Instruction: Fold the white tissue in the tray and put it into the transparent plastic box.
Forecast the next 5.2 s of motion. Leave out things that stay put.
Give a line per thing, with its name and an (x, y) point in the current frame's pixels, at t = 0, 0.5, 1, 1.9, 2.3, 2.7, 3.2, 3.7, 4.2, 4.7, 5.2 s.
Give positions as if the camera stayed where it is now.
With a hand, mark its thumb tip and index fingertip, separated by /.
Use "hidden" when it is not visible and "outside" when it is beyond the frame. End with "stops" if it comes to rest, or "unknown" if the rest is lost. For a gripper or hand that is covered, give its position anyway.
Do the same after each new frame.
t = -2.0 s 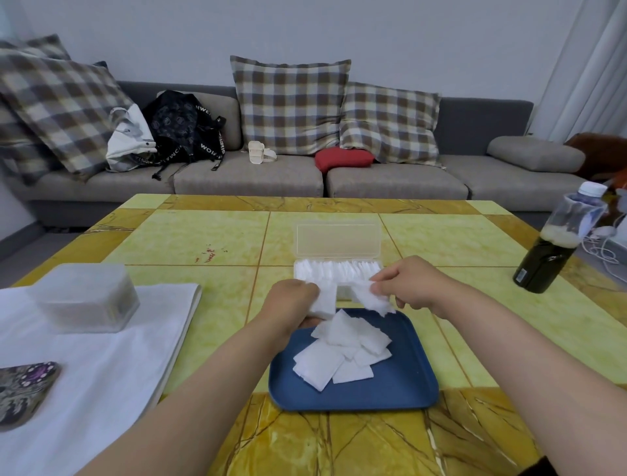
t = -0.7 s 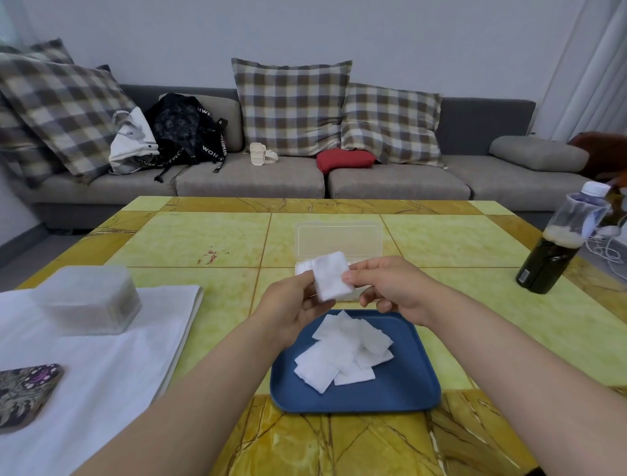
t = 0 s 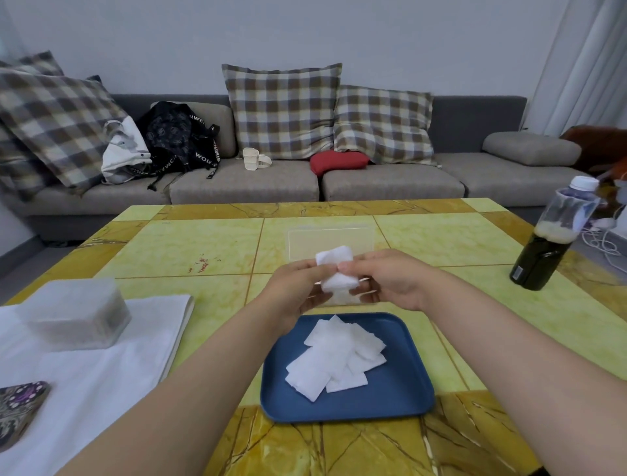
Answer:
stack of white tissues: (337, 269) (376, 237) (377, 249) (353, 274) (358, 278) hidden hidden hidden hidden hidden hidden
stack of white tissues: hidden hidden hidden hidden hidden hidden hidden (335, 332) (331, 329) (332, 300) (312, 299)
left hand: (335, 266)/(337, 267) (370, 267)/(375, 263) (367, 266)/(358, 282) (346, 276)/(337, 271) (340, 275)/(341, 261) (337, 291)/(334, 254) (343, 296)/(329, 261) (323, 328)/(324, 321) (321, 330)/(317, 319) (324, 293)/(325, 298) (304, 297)/(303, 292)
right hand: (337, 269)/(336, 271) (382, 238)/(382, 239) (385, 252)/(383, 254) (371, 267)/(369, 266) (372, 263)/(369, 273) (355, 295)/(351, 263) (342, 299)/(346, 265) (348, 325)/(348, 319) (332, 343)/(324, 315) (333, 288)/(334, 295) (327, 355)/(328, 341)

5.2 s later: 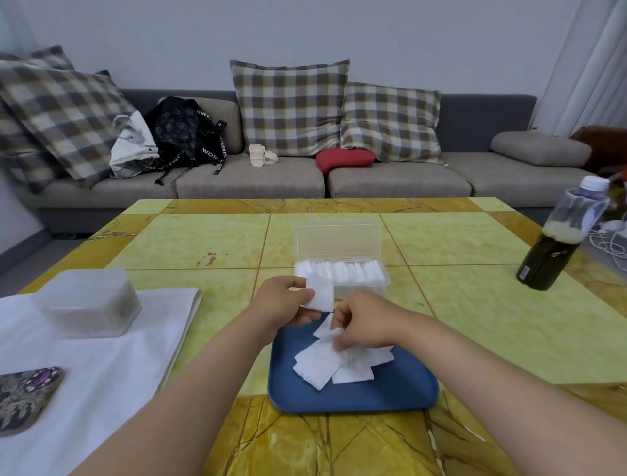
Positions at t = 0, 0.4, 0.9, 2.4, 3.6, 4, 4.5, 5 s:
stack of white tissues: (319, 293) (342, 291) (353, 292) (354, 289) (352, 287) (307, 277) (312, 281) (342, 289)
left hand: (312, 291)/(310, 286) (332, 298)/(334, 289) (343, 278)/(352, 287) (339, 285)/(345, 288) (348, 275)/(355, 283) (306, 282)/(307, 281) (307, 277)/(308, 279) (329, 279)/(334, 283)
right hand: (334, 349)/(334, 335) (350, 287)/(345, 286) (349, 290)/(353, 277) (353, 280)/(348, 265) (341, 274)/(350, 260) (350, 328)/(333, 313) (348, 333)/(349, 323) (362, 293)/(357, 283)

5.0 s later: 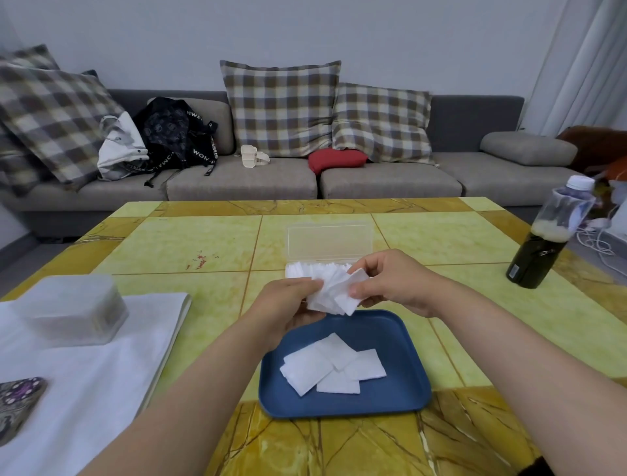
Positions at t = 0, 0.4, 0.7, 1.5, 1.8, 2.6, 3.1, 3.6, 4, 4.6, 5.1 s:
stack of white tissues: (333, 292) (336, 285) (337, 283) (340, 284) (336, 281) (339, 281) (384, 230) (378, 250) (378, 245) (353, 267) (351, 271)
left hand: (320, 281)/(325, 285) (325, 286)/(327, 287) (320, 287)/(321, 287) (332, 279)/(337, 281) (317, 278)/(319, 283) (333, 272)/(341, 273) (351, 238)/(351, 238) (365, 264)/(362, 277) (365, 272)/(363, 272) (342, 273)/(338, 270) (342, 273)/(342, 258)
right hand: (353, 295)/(348, 285) (354, 271)/(348, 271) (356, 265)/(349, 267) (341, 276)/(345, 283) (346, 271)/(353, 271) (341, 276)/(340, 279) (385, 229)/(383, 228) (377, 248)/(379, 253) (381, 246)/(380, 251) (368, 262)/(370, 262) (366, 261)/(369, 261)

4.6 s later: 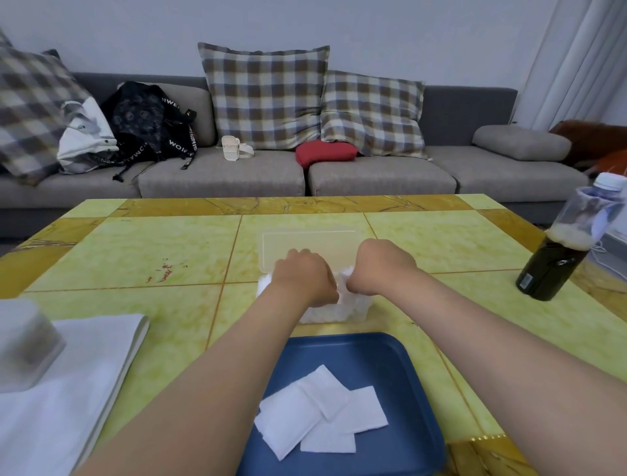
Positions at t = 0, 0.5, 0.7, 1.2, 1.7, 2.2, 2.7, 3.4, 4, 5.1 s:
stack of white tissues: (324, 392) (324, 392) (324, 392) (324, 392) (324, 392) (328, 390) (357, 370) (322, 329) (318, 325) (311, 324)
white tissue square: (363, 410) (363, 410) (363, 410) (363, 410) (363, 410) (363, 410) (363, 410) (392, 404) (362, 348) hidden
white tissue square: (328, 441) (328, 441) (328, 441) (328, 441) (328, 441) (328, 441) (328, 441) (328, 441) (328, 441) (360, 408)
white tissue squares: (286, 421) (286, 421) (286, 421) (286, 421) (286, 421) (293, 417) (317, 376) (303, 378) stops
left hand: (332, 288)/(327, 283) (332, 289)/(332, 270) (335, 304)/(333, 271) (332, 317)/(314, 269) (318, 307)/(319, 269) (308, 429)/(304, 378) (316, 387)/(321, 342) (309, 329)/(305, 331) (307, 327)/(308, 334) (307, 319)/(305, 322)
right hand: (363, 275)/(366, 275) (361, 273)/(364, 274) (349, 276)/(366, 287) (339, 319)/(338, 276) (339, 311)/(320, 282) (330, 400)/(320, 367) (362, 392)/(350, 359) (367, 393)/(354, 361) (349, 338)/(356, 331) (355, 404)/(348, 386)

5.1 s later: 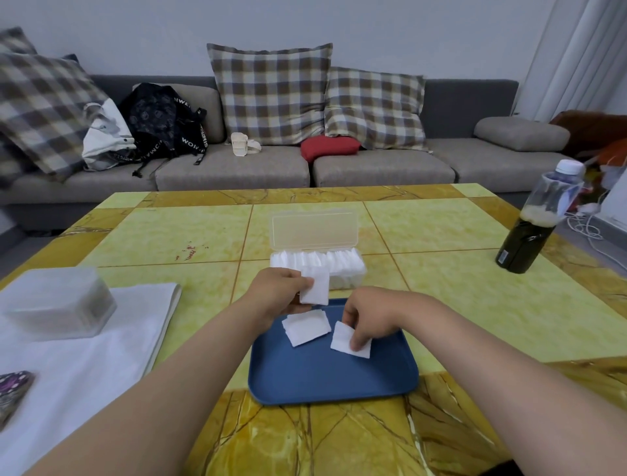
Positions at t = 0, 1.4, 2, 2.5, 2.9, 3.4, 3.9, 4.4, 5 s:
stack of white tissues: (315, 287) (292, 268) (298, 269) (320, 265) (317, 269) (302, 268) (317, 261) (319, 252) (316, 264)
left hand: (311, 282)/(310, 286) (285, 265)/(285, 268) (289, 265)/(289, 269) (309, 265)/(316, 264) (315, 274)/(314, 273) (302, 270)/(303, 269) (314, 259)/(319, 258) (313, 251)/(310, 251) (314, 262)/(316, 267)
right hand: (350, 347)/(344, 335) (312, 331)/(296, 318) (334, 262)/(327, 266) (331, 262)/(326, 263) (328, 267)/(326, 268) (323, 325)/(313, 308) (320, 255)/(315, 262) (331, 251)/(328, 259) (317, 259)/(311, 264)

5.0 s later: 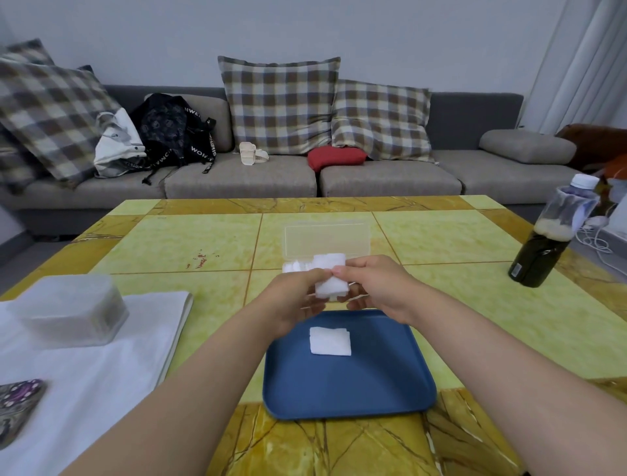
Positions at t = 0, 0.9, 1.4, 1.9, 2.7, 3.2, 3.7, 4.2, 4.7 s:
stack of white tissues: (330, 275) (315, 280) (337, 277) (337, 274) (381, 254) (388, 247) (377, 241) (355, 260) (338, 274)
white tissue squares: (330, 342) (338, 284) hidden hidden hidden hidden hidden hidden hidden
transparent plastic box with hinged lid: (327, 266) (327, 266) (327, 266) (327, 266) (328, 277) (323, 278) (321, 278) (314, 276) (307, 276)
left hand: (330, 273)/(330, 278) (309, 282)/(309, 278) (324, 272)/(333, 274) (336, 272)/(337, 273) (332, 290)/(321, 267) (369, 294)/(373, 273) (357, 282)/(361, 287) (336, 284)/(324, 278) (328, 286)/(321, 283)
right hand: (333, 270)/(326, 275) (334, 292)/(331, 284) (331, 285)/(340, 280) (338, 278)/(336, 273) (390, 258)/(384, 253) (397, 250)/(389, 245) (388, 244)/(381, 242) (369, 254)/(368, 254) (350, 269)/(356, 268)

